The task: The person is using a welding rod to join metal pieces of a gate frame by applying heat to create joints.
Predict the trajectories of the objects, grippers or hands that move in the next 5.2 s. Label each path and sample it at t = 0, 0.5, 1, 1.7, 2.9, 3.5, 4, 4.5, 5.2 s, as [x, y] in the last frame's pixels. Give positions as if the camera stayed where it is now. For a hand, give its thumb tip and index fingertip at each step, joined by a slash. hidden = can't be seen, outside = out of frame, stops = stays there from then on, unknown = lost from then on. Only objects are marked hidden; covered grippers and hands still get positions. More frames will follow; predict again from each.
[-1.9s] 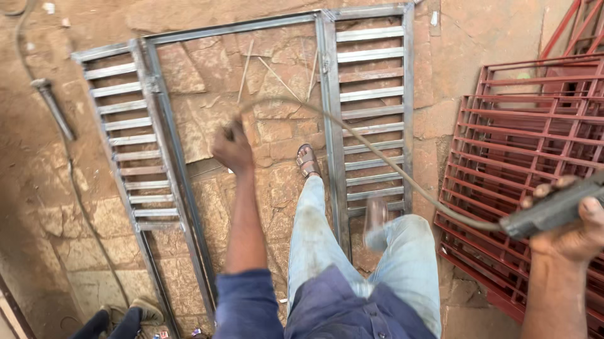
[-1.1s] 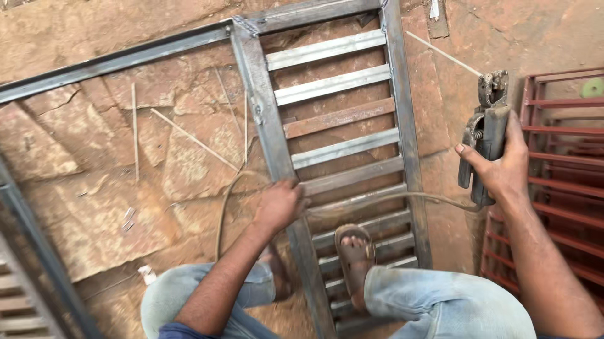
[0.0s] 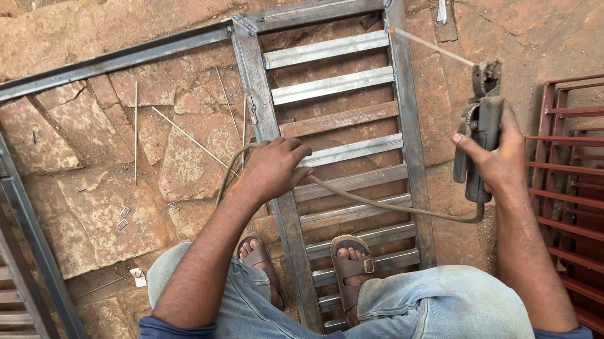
black welding electrode holder with electrode: [482, 137] [455, 149] [456, 145] [412, 164] [407, 154] stops
left hand: [311, 173]/[306, 152] [305, 167]/[300, 146] [305, 169]/[302, 148] [303, 163]/[299, 144] [308, 163]/[303, 140] [308, 163]/[303, 140] [310, 164]/[304, 140] [311, 156]/[305, 139] [310, 156]/[303, 139]
right hand: [456, 137]/[481, 103] [431, 157]/[471, 115] [433, 153]/[448, 134] [409, 175]/[426, 147] [406, 171]/[420, 139] [407, 172]/[421, 141] [406, 170]/[422, 137] [407, 172]/[421, 142] [404, 174]/[419, 143]

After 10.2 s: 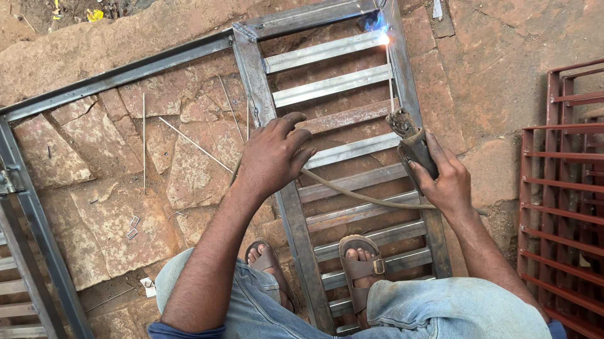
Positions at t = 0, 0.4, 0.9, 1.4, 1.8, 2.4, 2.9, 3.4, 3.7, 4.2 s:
black welding electrode holder with electrode: [413, 147] [444, 142] [483, 157] [426, 166] [421, 160] [451, 175] [446, 168] [471, 182] [487, 190] [442, 169]
thin metal filler rod: [231, 108] [231, 108] [231, 108] [231, 108] [231, 108] [231, 108] [231, 108] [238, 102] [244, 102] [293, 159]
welding cable: [321, 181] [324, 180] [345, 169] [324, 145] [317, 137] [314, 184] [269, 183] stops
left hand: [312, 152]/[305, 136] [312, 152]/[304, 137] [305, 155]/[297, 141] [287, 156]/[267, 110] [287, 161]/[269, 124] [308, 176]/[304, 178] [258, 158]/[257, 154] [253, 127]/[243, 125] [247, 128]/[244, 126] [297, 163]/[295, 156]
right hand: [413, 165]/[429, 131] [436, 157]/[461, 123] [506, 148]/[483, 139] [415, 177]/[427, 135] [409, 172]/[424, 127] [445, 158]/[432, 158] [435, 164]/[416, 161] [467, 177]/[436, 166] [497, 181]/[467, 180] [437, 173]/[440, 153]

